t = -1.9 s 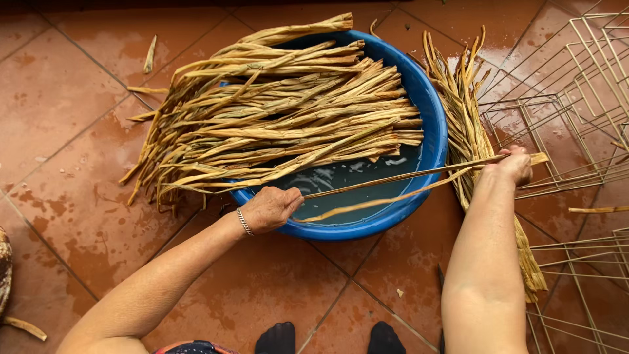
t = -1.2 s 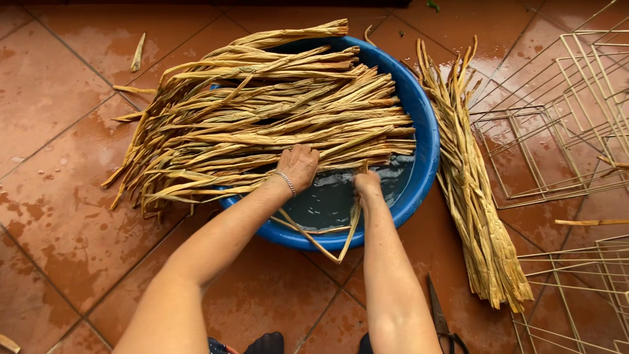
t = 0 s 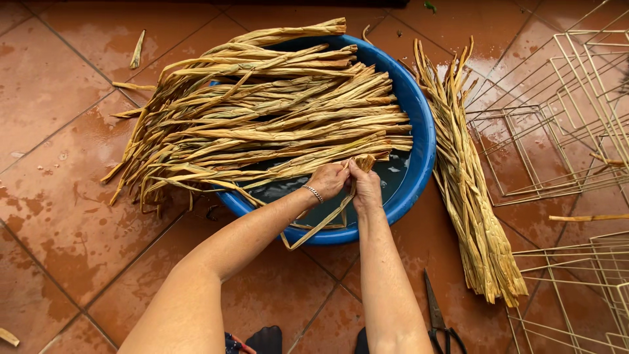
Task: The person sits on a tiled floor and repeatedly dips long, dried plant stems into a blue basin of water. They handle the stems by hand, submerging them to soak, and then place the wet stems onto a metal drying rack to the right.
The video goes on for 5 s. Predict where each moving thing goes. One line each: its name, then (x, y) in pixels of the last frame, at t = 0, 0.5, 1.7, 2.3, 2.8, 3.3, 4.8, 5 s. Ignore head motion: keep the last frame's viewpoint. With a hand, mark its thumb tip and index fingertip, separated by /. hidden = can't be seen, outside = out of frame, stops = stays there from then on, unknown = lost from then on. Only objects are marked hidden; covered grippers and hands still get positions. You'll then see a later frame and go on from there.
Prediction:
bunch of dried plant stems: (310, 232) (356, 195) (332, 226) (325, 227) (313, 224) (341, 202) (313, 211) (317, 213)
left hand: (349, 168)/(346, 178) (351, 200)/(340, 206) (266, 199)/(269, 196) (317, 186)/(315, 183) (360, 166)/(357, 169) (353, 189)/(344, 198) (334, 187)/(331, 187) (351, 173)/(349, 178)
right hand: (351, 161)/(345, 164) (420, 156)/(417, 156) (395, 146)/(394, 152) (380, 158)/(381, 164) (371, 156)/(372, 157) (394, 154)/(392, 155) (373, 166)/(372, 168) (361, 163)/(362, 164)

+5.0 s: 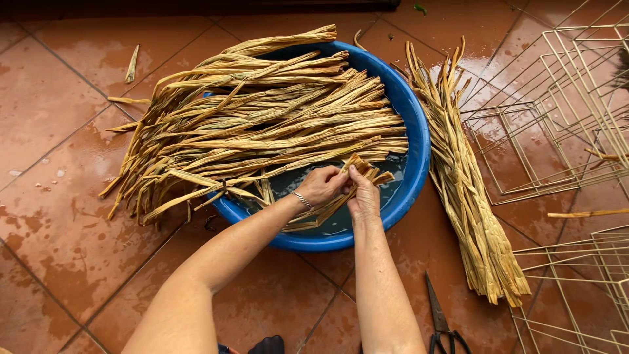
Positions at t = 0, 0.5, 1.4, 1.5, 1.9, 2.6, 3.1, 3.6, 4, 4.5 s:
bunch of dried plant stems: (313, 218) (315, 219) (334, 191) (343, 184) (371, 194) (342, 196) (322, 206) (318, 225) (314, 227) (313, 226)
left hand: (344, 176)/(342, 182) (347, 178)/(344, 183) (344, 183)/(342, 193) (342, 186)/(339, 196) (329, 212)/(320, 217) (267, 196)/(267, 195) (276, 200)/(270, 198) (334, 179)/(334, 185) (333, 179)/(330, 187) (348, 176)/(342, 190)
right hand: (353, 166)/(354, 166) (353, 165)/(354, 169) (392, 145)/(384, 146) (399, 143)/(396, 144) (462, 150)/(464, 147) (412, 138)/(415, 141) (370, 144)/(375, 151) (341, 168)/(345, 168) (331, 172)/(335, 177) (354, 164)/(355, 162)

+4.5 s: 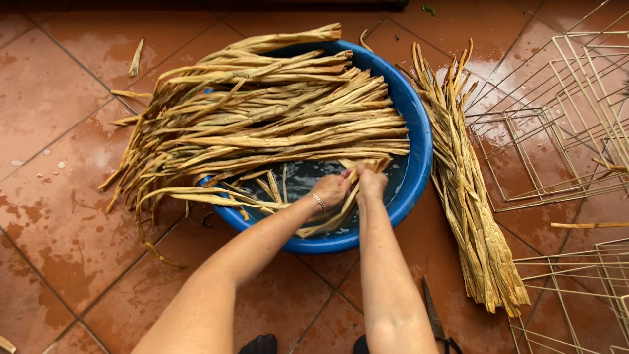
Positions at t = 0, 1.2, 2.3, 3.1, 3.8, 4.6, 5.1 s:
bunch of dried plant stems: (314, 226) (385, 148) (414, 174) (418, 157) (468, 144) (466, 155) (472, 178)
left hand: (352, 178)/(345, 191) (385, 187)/(370, 104) (312, 194)/(310, 188) (271, 213)/(272, 185) (350, 203)/(344, 201) (476, 74)/(535, 49) (342, 194)/(345, 187)
right hand: (359, 165)/(360, 163) (468, 59)/(450, 65) (577, 113)/(565, 123) (579, 101)/(573, 119) outside (553, 253)/(540, 246) (576, 283)/(558, 277)

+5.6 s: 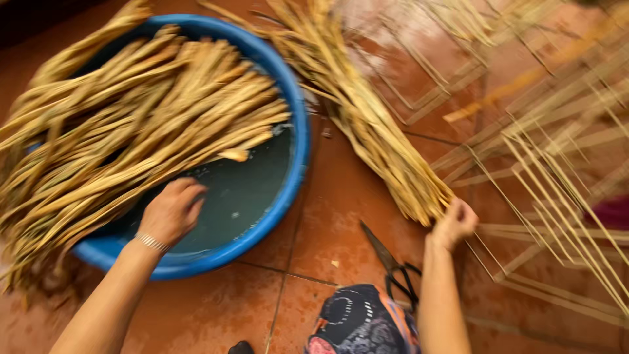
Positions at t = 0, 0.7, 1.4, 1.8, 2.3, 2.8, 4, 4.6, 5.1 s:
bunch of dried plant stems: hidden (195, 192) (199, 213) (183, 231) (210, 229) (213, 236) (198, 215) stops
left hand: (202, 201)/(203, 189) (198, 203)/(193, 194) (202, 212)/(195, 211) (222, 185)/(221, 187) (237, 167)/(249, 170) (224, 221)/(225, 222) (43, 268)/(42, 269) (88, 258)/(89, 254) (143, 201)/(129, 182)
right hand: (456, 200)/(459, 202) (221, 214)/(230, 208) (242, 155)/(241, 158) (228, 164)/(227, 160) (247, 159)/(239, 167) (275, 150)/(270, 148) (281, 122)/(279, 134) (267, 125)/(270, 137) (258, 130)/(271, 134)

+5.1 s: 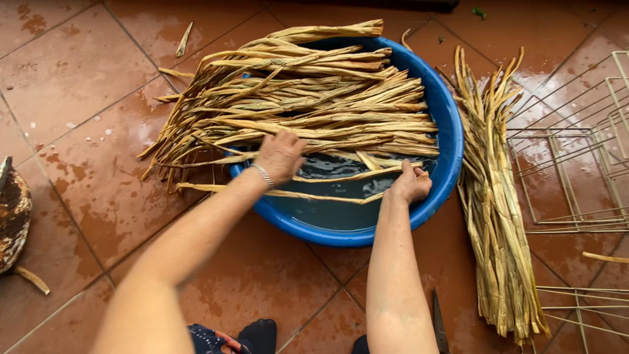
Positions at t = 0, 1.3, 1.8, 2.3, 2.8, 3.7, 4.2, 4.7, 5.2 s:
bunch of dried plant stems: (314, 195) (316, 213) (314, 212) (310, 216) (305, 216) (328, 189) (341, 180) (329, 201) (322, 199)
left hand: (303, 162)/(303, 143) (352, 171)/(348, 180) (345, 168)/(348, 173) (356, 187)/(352, 199) (307, 227)/(296, 231) (247, 183)/(244, 165) (388, 221)/(385, 211) (291, 138)/(297, 143) (341, 187)/(342, 186)
right hand: (408, 158)/(416, 167) (351, 166)/(355, 166) (366, 156)/(360, 159) (370, 164)/(366, 166) (398, 169)/(397, 173) (442, 152)/(430, 154) (484, 157)/(475, 146) (418, 156)/(418, 161) (401, 151)/(396, 146)

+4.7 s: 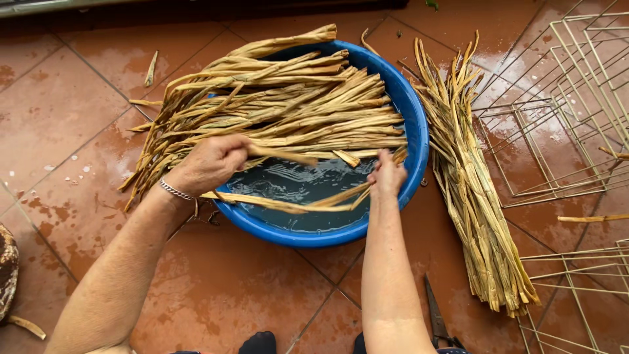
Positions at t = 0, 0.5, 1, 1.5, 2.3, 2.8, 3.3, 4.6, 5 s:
bunch of dried plant stems: (305, 206) (295, 206) (293, 216) (303, 209) (291, 207) (304, 197) (304, 204) (295, 202) (301, 197)
left hand: (244, 150)/(253, 154) (312, 191)/(314, 190) (338, 161)/(337, 171) (333, 208)/(327, 212) (208, 245)/(201, 247) (252, 188)/(261, 175) (317, 188)/(318, 186) (344, 175)/(341, 182) (316, 208)/(309, 211)
right hand: (383, 150)/(385, 155) (365, 149)/(360, 144) (341, 154)/(333, 156) (381, 161)/(383, 161) (383, 172)/(382, 169) (380, 155)/(375, 165) (367, 161)/(366, 164) (362, 148)/(354, 150) (400, 135)/(393, 137)

